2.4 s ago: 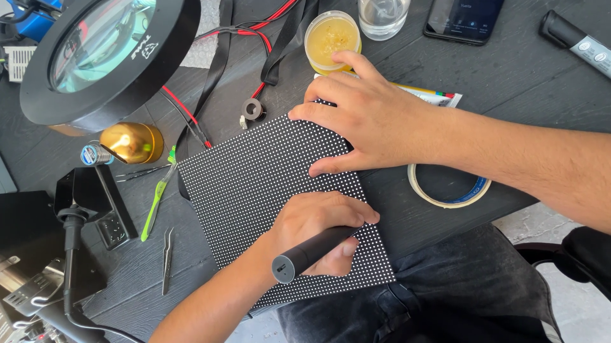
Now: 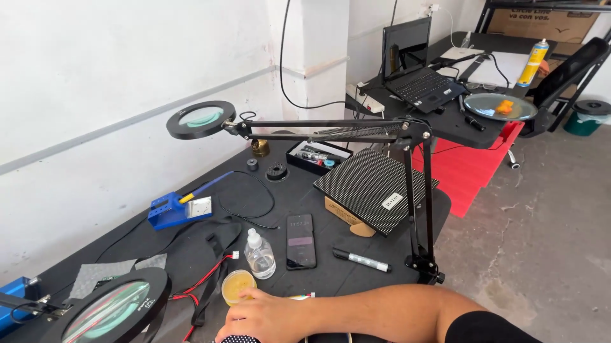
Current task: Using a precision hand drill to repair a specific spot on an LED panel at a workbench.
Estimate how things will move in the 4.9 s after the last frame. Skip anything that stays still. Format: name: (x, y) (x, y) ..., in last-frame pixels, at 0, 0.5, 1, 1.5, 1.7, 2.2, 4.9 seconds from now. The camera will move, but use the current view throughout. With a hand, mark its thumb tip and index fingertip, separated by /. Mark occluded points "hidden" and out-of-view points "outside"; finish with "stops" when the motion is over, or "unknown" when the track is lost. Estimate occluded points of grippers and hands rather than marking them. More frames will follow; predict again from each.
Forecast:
black square LED panel: (239, 340) (242, 335) (238, 338) outside outside outside outside
right hand: (247, 332)/(220, 340) (241, 335)/(222, 336) (239, 338)/(218, 337) outside outside outside outside

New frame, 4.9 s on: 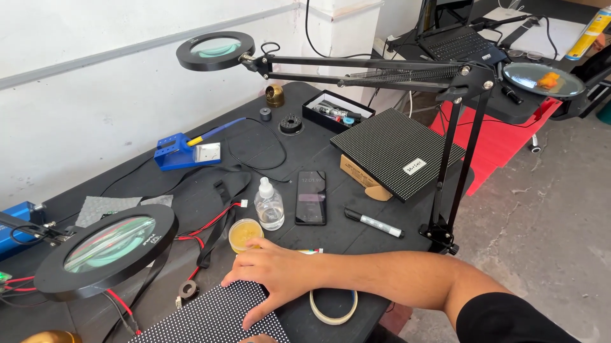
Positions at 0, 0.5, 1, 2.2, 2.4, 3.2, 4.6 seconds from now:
gray pen-style precision drill: hidden hidden outside outside outside (224, 342) outside
black square LED panel: (220, 326) (216, 330) outside outside outside outside outside
right hand: (250, 326)/(225, 285) (247, 327)/(223, 287) (243, 328)/(218, 288) (236, 331)/(217, 288) (238, 333)/(217, 287) (245, 332)/(220, 292) outside

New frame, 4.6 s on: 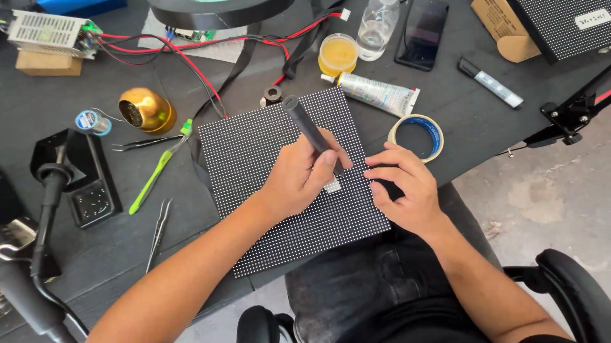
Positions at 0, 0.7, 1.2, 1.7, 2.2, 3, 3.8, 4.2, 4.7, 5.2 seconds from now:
gray pen-style precision drill: (311, 133) (278, 109) (252, 108) (248, 106) (251, 106) (274, 111) (306, 142) (309, 143) (331, 153) (341, 152)
small piece of masking tape: (332, 185) (332, 185) (322, 190) (364, 174) (350, 150) (348, 141) stops
left hand: (332, 150)/(338, 154) (294, 120)/(305, 128) (261, 109)/(275, 116) (260, 109)/(274, 115) (262, 109)/(276, 115) (293, 125)/(304, 132) (324, 160)/(329, 164) (328, 161)/(334, 167) (347, 171)/(345, 170) (355, 174)/(359, 186)
right hand: (371, 180)/(365, 174) (354, 191)/(348, 180) (319, 183)/(320, 186) (360, 163)/(359, 161) (348, 145)/(352, 145) (365, 159)/(356, 146) (343, 247)/(349, 213) (344, 247)/(350, 213) (343, 253)/(354, 217) (369, 261)/(374, 226)

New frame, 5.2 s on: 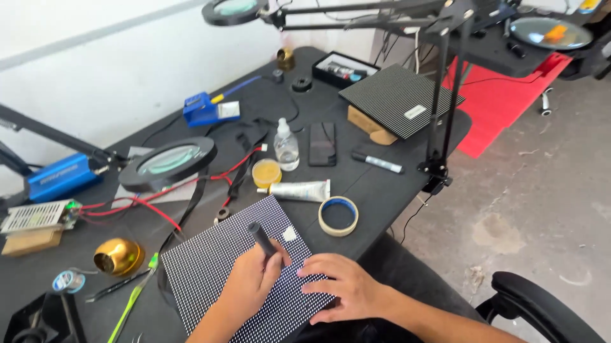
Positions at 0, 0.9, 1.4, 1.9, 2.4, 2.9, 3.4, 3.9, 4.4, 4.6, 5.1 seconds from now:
gray pen-style precision drill: (265, 242) (262, 245) (257, 248) (246, 233) (256, 245) (246, 245) (245, 244) (220, 231) (229, 234) stops
black square LED panel: (246, 278) (246, 265) (246, 265) (246, 265) (246, 265) (246, 265) (238, 281) stops
left hand: (279, 254)/(288, 264) (281, 250)/(293, 263) (276, 249)/(286, 263) (295, 230)/(307, 239) (274, 249)/(289, 262) (263, 253)/(275, 259) (260, 254)/(265, 256) (237, 244)/(242, 251) (243, 249)/(249, 255) (243, 250)/(249, 255) (246, 253)/(252, 259)
right hand: (309, 323)/(303, 291) (474, 281)/(483, 269) (477, 279)/(481, 267) (477, 285)/(481, 278) (485, 285)/(488, 285) (340, 293)/(338, 282) (279, 277)/(274, 265) (277, 283)/(271, 270) (275, 311)/(270, 269) (277, 308)/(270, 269) (279, 306)/(272, 269)

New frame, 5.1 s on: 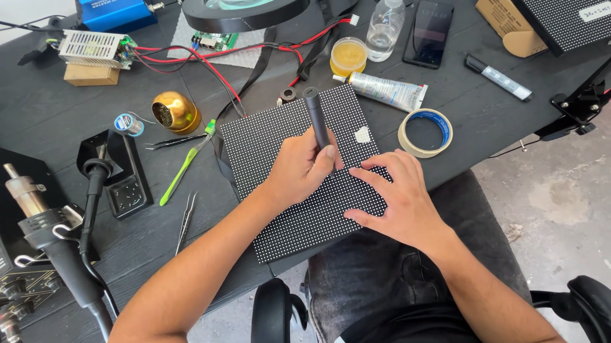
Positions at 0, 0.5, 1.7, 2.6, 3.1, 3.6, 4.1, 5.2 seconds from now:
gray pen-style precision drill: (319, 122) (333, 140) (324, 140) (324, 139) (325, 142) (324, 139) (327, 138) (287, 143)
black square LED panel: (305, 171) (324, 181) (394, 156) (390, 157) (395, 158) (403, 160) (413, 163) (415, 152)
left hand: (333, 146)/(336, 154) (347, 156)/(342, 160) (346, 156)/(346, 170) (348, 155)/(348, 167) (344, 157)/(349, 169) (347, 157)/(352, 169) (350, 156)/(358, 167) (310, 147)/(315, 158)
right hand: (348, 211)/(351, 172) (350, 208)/(358, 171) (375, 203)/(375, 174) (376, 202)/(375, 174) (379, 200)/(376, 173) stops

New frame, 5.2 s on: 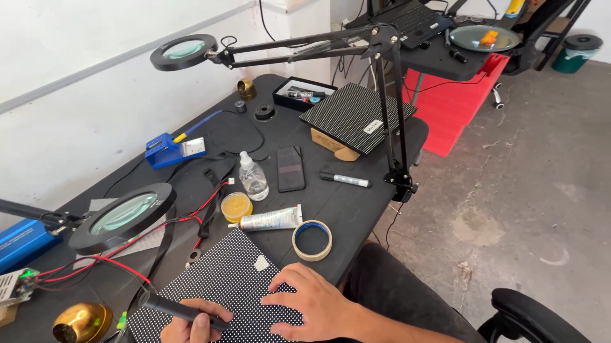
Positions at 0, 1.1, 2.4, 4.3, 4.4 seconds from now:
black square LED panel: (218, 305) (215, 321) (211, 324) (212, 298) (212, 297)
left hand: (205, 306)/(217, 311) (203, 311)/(224, 319) (194, 314)/(210, 315) (231, 306)/(240, 318) (229, 306)/(239, 317)

